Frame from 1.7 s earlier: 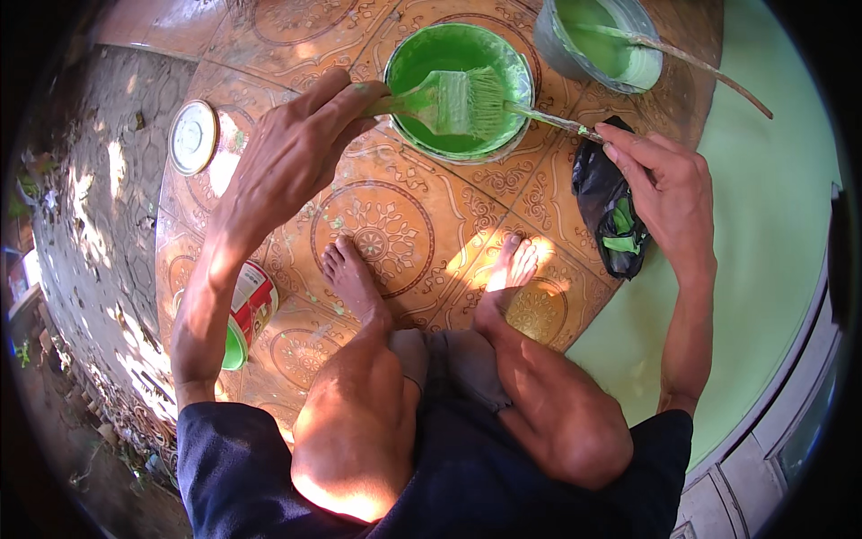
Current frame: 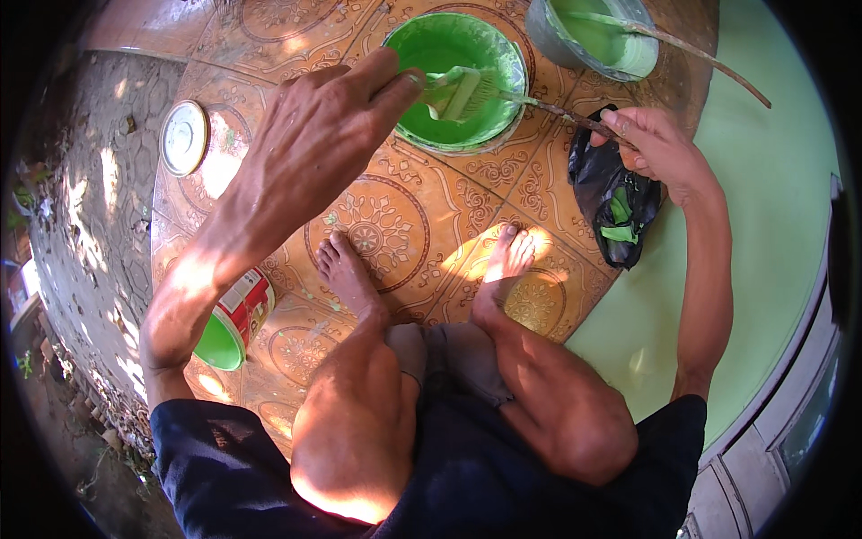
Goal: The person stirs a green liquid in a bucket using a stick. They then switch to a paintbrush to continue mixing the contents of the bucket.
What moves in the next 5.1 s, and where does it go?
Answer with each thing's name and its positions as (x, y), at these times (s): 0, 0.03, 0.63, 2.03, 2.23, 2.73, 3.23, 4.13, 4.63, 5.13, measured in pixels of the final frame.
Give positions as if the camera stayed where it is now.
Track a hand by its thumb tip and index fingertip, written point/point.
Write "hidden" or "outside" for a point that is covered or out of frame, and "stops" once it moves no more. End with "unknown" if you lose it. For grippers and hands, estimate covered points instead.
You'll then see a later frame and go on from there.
green paint-covered paintbrush: (442, 92) (436, 89) (441, 78) (405, 73) (408, 69) (396, 81) (395, 87) (409, 73) (410, 80) (439, 76)
short wooden stirring stick: (563, 115) (563, 114) (567, 125) hidden hidden hidden hidden hidden hidden (656, 73)
green rag: (618, 218) (618, 218) (618, 218) (618, 218) (618, 218) (620, 222) (618, 222) (635, 215) (642, 218) (656, 223)
left hand: (364, 97)/(411, 76) (362, 94)/(408, 74) (364, 91)/(410, 70) (380, 86)/(371, 58) (379, 77)/(372, 52) (362, 93)/(357, 64) (362, 102)/(356, 72) (365, 85)/(358, 58) (366, 95)/(360, 66) (435, 97)/(430, 59)
right hand: (608, 113)/(607, 146) (611, 114)/(610, 147) (610, 134)/(612, 166) (632, 248)/(652, 239) (630, 260)/(643, 258) (623, 261)/(637, 255) (627, 242)/(632, 236) (652, 221)/(655, 217) (653, 238)/(661, 229) (603, 191)/(630, 164)

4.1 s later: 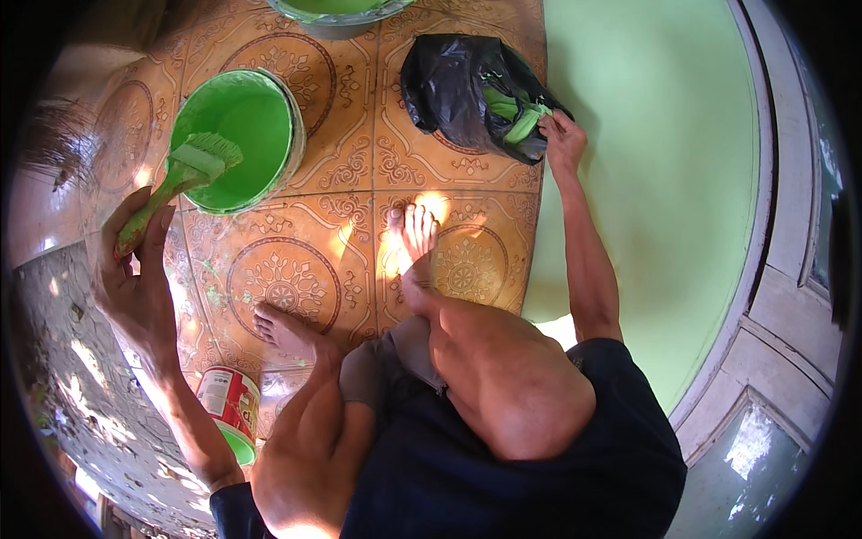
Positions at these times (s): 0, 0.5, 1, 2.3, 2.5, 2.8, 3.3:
green paint-covered paintbrush: (181, 175) (182, 181) (182, 172) (183, 181) (213, 158) (214, 163) (221, 141)
left hand: (155, 213)/(142, 196) (159, 221)/(145, 201) (191, 189)/(168, 167) (260, 328)/(261, 324) (263, 325)/(225, 299) (263, 317)/(231, 292) (251, 320)/(226, 300)
right hand: (543, 114)/(545, 109) (551, 131)/(556, 117) (405, 137)/(402, 93) (182, 175)/(177, 184) (214, 171)/(201, 173) (212, 172)/(202, 171) (239, 142)/(233, 125)

